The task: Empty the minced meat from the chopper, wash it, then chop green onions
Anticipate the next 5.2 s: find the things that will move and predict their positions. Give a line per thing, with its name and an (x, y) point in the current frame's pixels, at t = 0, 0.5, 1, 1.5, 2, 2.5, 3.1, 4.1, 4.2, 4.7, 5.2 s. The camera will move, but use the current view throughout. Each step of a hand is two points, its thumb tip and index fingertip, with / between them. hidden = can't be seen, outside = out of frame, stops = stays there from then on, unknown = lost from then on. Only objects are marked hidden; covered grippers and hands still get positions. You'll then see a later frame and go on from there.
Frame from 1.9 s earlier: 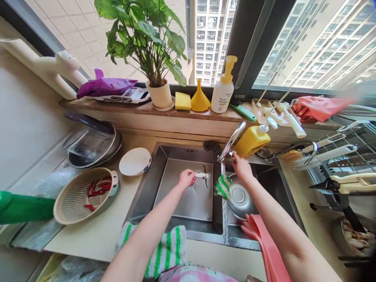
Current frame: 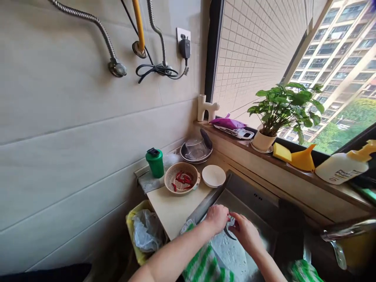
white chopper blade: (230, 225) (238, 209) (232, 216) (227, 221) (227, 221) (227, 221) (230, 218) (240, 225) (241, 220) (203, 144) (194, 151)
dark round chopper lid: (206, 139) (206, 139) (206, 139) (205, 137) (240, 164) (243, 241) (235, 223) (235, 223) (235, 223) (235, 223) hidden
clear chopper bowl: (195, 149) (195, 149) (195, 149) (195, 146) (195, 144) (201, 144) (197, 136) (203, 136) (202, 135) (192, 120) (196, 129)
left hand: (227, 218)/(227, 217) (197, 168)/(198, 167) (186, 153)/(184, 148) (196, 159)/(200, 148) (196, 157)/(200, 143) (199, 151)/(202, 139) (195, 146)/(198, 131) (194, 145)/(200, 131) (194, 143)/(199, 130) (188, 133)/(193, 116) (193, 142)/(200, 127)
right hand: (235, 225)/(230, 216) (238, 206)/(240, 210) unknown

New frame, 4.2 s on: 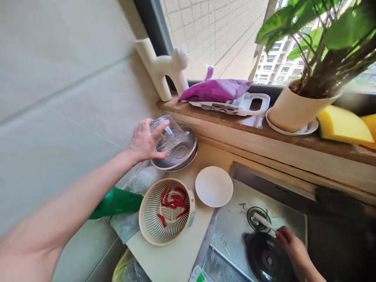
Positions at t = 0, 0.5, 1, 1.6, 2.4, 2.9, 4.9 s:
white chopper blade: (263, 221) (181, 146) (173, 156) hidden hidden hidden hidden
dark round chopper lid: (269, 258) (269, 258) hidden hidden (271, 263) hidden (180, 128)
clear chopper bowl: (168, 136) (146, 117) (167, 130) (172, 143) (174, 144) (173, 144) (167, 146)
left hand: (165, 150)/(165, 123) (144, 139)/(134, 102) (163, 149)/(162, 119) (173, 159)/(179, 138) (174, 157)/(173, 139) (168, 151)/(166, 138) outside
right hand: (276, 232)/(279, 237) (190, 144)/(191, 146) (174, 150)/(172, 150) (235, 206)/(233, 201) (288, 270)/outside unknown

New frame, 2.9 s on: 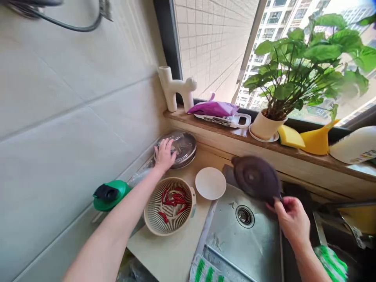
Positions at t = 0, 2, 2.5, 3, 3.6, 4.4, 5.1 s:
left hand: (175, 152)/(174, 141) outside outside outside outside unknown

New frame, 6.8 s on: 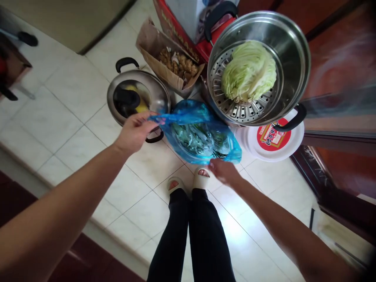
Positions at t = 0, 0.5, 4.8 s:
left hand: (166, 121)/(165, 122) (164, 109)/(164, 110) unknown
right hand: (207, 165)/(210, 166) (191, 132)/(194, 129) unknown

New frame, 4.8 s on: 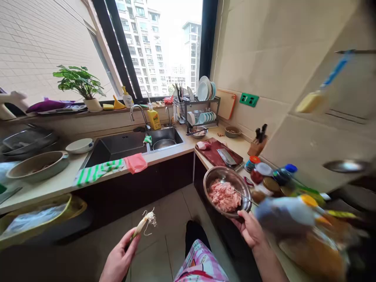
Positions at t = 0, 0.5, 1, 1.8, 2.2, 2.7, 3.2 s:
bunch of green onions: (140, 228) (147, 169) (158, 144) (205, 158) (187, 158) (154, 162) (153, 164)
steel bowl of minced meat: (227, 192) (240, 145) stops
cleaver with black handle: (227, 157) (227, 157) (227, 157) (234, 163) (212, 155) (168, 152) (164, 156)
left hand: (142, 236)/(142, 231) (149, 167)/(146, 174) (161, 141)/(159, 147) (206, 158)/(206, 162) (188, 158)/(187, 161) (153, 160)/(153, 163) (154, 163)/(154, 166)
right hand: (237, 210)/(240, 207) (235, 144)/(236, 141) (232, 145)/(234, 147) (230, 165)/(233, 169) (212, 158)/(213, 162) (174, 152)/(174, 156) (170, 155)/(172, 157)

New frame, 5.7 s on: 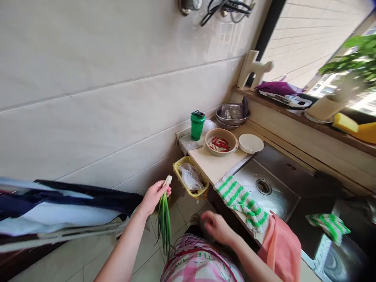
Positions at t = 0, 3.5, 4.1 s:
bunch of green onions: (164, 210) (313, 211) (325, 208)
left hand: (170, 185)/(170, 183) (343, 195)/(337, 196) (334, 182)/(331, 182)
right hand: (208, 222)/(201, 217) (337, 186)/(325, 187) (325, 187)/(321, 186)

